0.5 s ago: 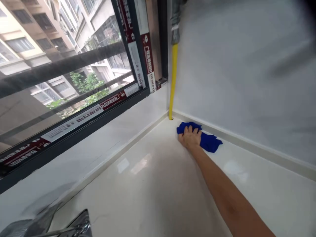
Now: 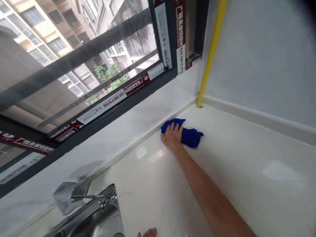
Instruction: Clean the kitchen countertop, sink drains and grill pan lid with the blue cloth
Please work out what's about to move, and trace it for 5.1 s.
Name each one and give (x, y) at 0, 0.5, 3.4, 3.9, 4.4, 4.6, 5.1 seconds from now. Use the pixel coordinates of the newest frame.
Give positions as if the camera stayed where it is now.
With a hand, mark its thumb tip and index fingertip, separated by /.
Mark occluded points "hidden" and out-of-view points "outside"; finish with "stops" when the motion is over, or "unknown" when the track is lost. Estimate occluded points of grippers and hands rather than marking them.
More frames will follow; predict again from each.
blue cloth: (183, 134) (145, 160) outside outside outside outside hidden
right hand: (164, 133)/(170, 125) (128, 170)/(130, 157) outside outside outside unknown

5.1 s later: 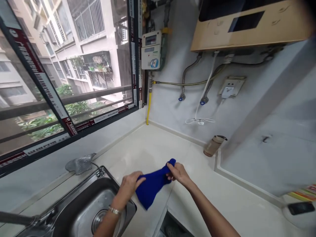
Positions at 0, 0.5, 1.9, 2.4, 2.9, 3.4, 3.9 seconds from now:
blue cloth: (154, 184) (167, 179) (238, 201) (196, 162) (192, 149) (170, 151) (151, 176)
left hand: (145, 179)/(145, 176) (152, 189)/(152, 178) unknown
right hand: (166, 163)/(168, 175) (177, 178)/(177, 178) (227, 186)/(237, 186) (189, 158)/(192, 152) (184, 144)/(187, 141) (162, 149)/(164, 144) (142, 180)/(139, 170)

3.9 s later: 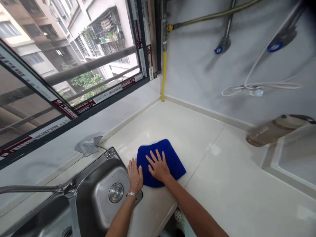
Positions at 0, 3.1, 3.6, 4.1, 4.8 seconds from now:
blue cloth: (160, 163) (175, 137) (133, 139) (131, 154) (156, 193)
right hand: (149, 166)/(146, 156) (165, 136)/(167, 129) (125, 143)/(124, 137) (124, 162)/(120, 158) (150, 202)/(143, 195)

